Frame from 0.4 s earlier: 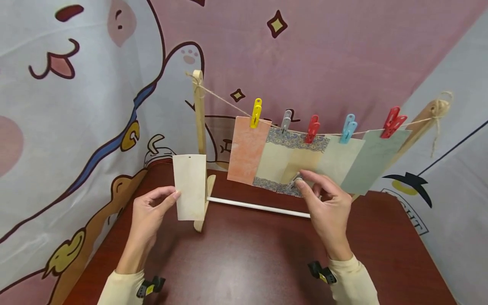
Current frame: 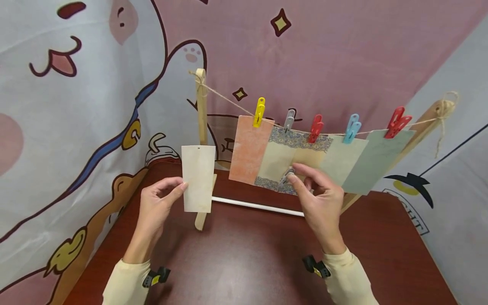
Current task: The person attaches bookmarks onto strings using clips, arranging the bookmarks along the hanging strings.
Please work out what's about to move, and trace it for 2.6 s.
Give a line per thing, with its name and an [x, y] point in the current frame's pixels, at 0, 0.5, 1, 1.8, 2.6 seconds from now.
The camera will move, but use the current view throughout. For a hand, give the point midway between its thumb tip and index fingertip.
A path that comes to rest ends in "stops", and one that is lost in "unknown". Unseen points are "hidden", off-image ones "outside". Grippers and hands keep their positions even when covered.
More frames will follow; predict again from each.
cream paper bookmark: [198, 179] [204, 172] [209, 163] [217, 151] [221, 146]
gray plastic clip: [287, 176] [275, 171] [261, 157] [249, 129] [238, 102]
left hand: [189, 183] [196, 177] [200, 169] [207, 157] [213, 152]
right hand: [299, 173] [286, 164] [271, 148] [259, 117] [248, 87]

